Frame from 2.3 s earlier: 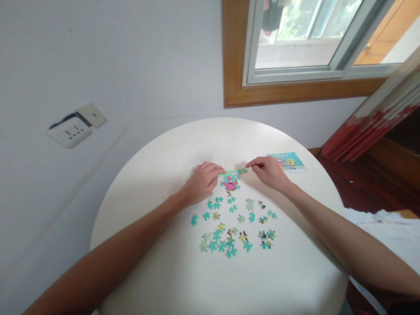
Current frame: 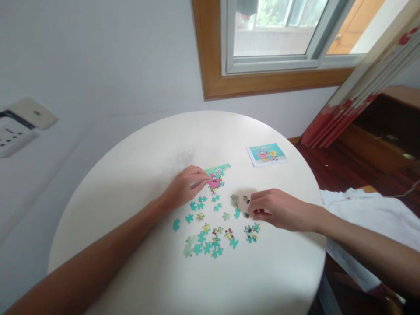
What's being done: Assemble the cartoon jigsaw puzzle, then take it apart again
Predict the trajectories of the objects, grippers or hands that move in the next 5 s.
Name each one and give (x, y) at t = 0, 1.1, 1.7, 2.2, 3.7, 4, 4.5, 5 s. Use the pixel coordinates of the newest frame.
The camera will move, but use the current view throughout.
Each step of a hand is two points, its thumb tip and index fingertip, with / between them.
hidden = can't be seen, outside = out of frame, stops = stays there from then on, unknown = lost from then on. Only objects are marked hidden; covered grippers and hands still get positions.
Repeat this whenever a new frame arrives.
teal and yellow puzzle piece: (256, 228) (232, 174) (223, 176) stops
left hand: (206, 181)/(214, 181) (216, 191)/(222, 182) stops
right hand: (256, 216)/(254, 224) (235, 175)/(234, 178) (227, 175)/(223, 178) (225, 176)/(221, 180) (231, 175)/(220, 179) (230, 176)/(220, 180) (226, 179)/(220, 179) (226, 179)/(222, 182)

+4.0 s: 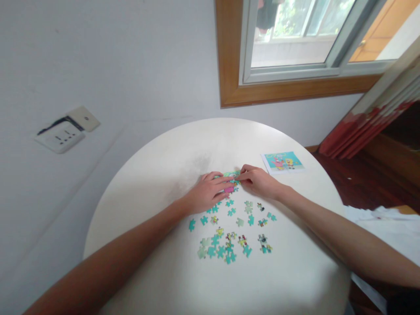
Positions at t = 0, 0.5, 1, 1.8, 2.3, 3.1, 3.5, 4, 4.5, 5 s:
left hand: (230, 195)/(236, 188) (230, 195)/(237, 188) (230, 195)/(236, 188) (230, 195)/(237, 188) (230, 195)/(236, 188) (231, 194)/(237, 188) (230, 193)/(236, 188) (221, 182)/(226, 177) (222, 185)/(228, 183) (222, 184)/(227, 184)
right hand: (245, 181)/(234, 185) (241, 184)/(235, 184) (240, 184)/(236, 187) (243, 179)/(238, 182) (248, 180)/(236, 184) (250, 181)/(237, 186) (249, 182)/(237, 187) (256, 176)/(241, 180) (255, 175)/(242, 180) (257, 172)/(246, 175)

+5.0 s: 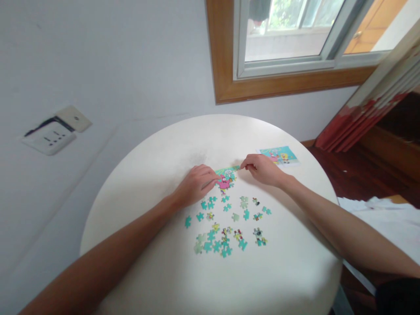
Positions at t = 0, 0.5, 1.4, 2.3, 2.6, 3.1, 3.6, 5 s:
yellow and brown puzzle piece: (227, 231) (227, 231) (227, 231) (227, 231) (227, 231) (227, 231) (228, 230) (238, 175)
left hand: (216, 181)/(222, 181) (217, 184)/(222, 185) (222, 187)/(229, 181) (218, 180)/(224, 174) (217, 179)/(223, 175) (226, 224)/(229, 226) (229, 236)/(231, 232) (227, 189)/(235, 182)
right hand: (251, 167)/(241, 171) (251, 168)/(241, 171) (248, 174)/(235, 178) (250, 168)/(241, 170) (249, 170)/(242, 172) (245, 171)/(242, 174) (243, 172)/(241, 176) (240, 172)/(240, 174)

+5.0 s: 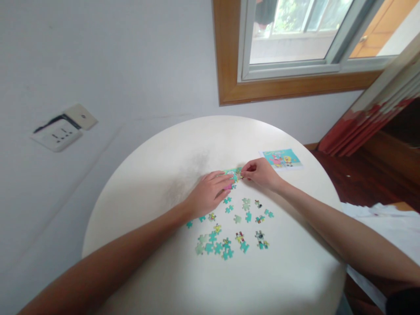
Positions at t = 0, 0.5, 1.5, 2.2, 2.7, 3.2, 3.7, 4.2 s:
left hand: (230, 191)/(237, 183) (231, 195)/(236, 184) (230, 193)/(237, 184) (222, 222)/(224, 222) (218, 233)/(219, 228) (218, 228)/(223, 229) (218, 224)/(232, 228) (222, 233)/(225, 234)

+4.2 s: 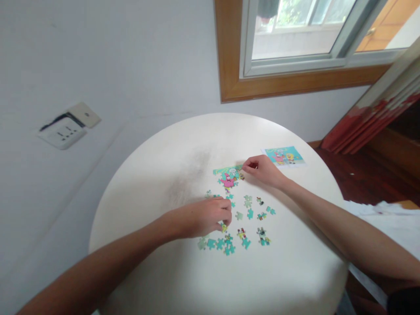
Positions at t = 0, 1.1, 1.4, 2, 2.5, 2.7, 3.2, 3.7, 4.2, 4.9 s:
yellow puzzle piece: (224, 227) (227, 178) (240, 168) (244, 173) stops
left hand: (224, 230)/(226, 230) (225, 176)/(227, 178) (227, 181)/(233, 178) (231, 190)/(237, 182) (231, 189)/(237, 183) (231, 189)/(237, 182) (230, 189)/(237, 182) (229, 183)/(235, 172) (229, 191)/(225, 168) (229, 191)/(230, 176)
right hand: (244, 168)/(244, 173) (228, 179)/(230, 179) (240, 168)/(242, 169) (246, 173)/(245, 176) (244, 174)/(245, 174) (244, 174)/(246, 173) (249, 170)/(246, 173) (249, 165)/(247, 168) (252, 171)/(251, 172) (249, 176)/(247, 178)

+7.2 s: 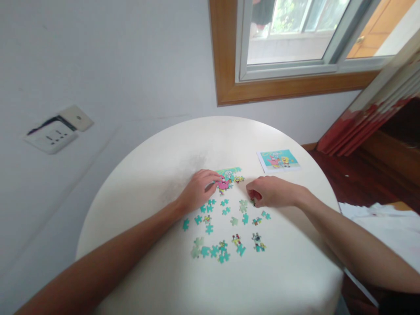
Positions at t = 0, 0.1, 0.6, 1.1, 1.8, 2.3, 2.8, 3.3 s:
black and pale green puzzle piece: (253, 202) (253, 201) (247, 188) stops
teal puzzle piece with dark markings: (257, 220) (257, 220) (257, 220) (257, 220) (257, 220) (254, 220) (240, 182) (238, 181)
left hand: (217, 184)/(224, 182) (217, 183)/(224, 182) (218, 184)/(225, 183) (218, 184)/(225, 183) (218, 184)/(225, 183) (218, 184)/(226, 183) (222, 189)/(230, 188) (224, 195)/(232, 189)
right hand: (261, 205)/(256, 201) (259, 204)/(255, 200) (251, 191)/(249, 189) (249, 191)/(247, 189) (260, 222)/(258, 221) (261, 221)/(257, 224) (244, 183)/(239, 187) (241, 178)/(237, 182)

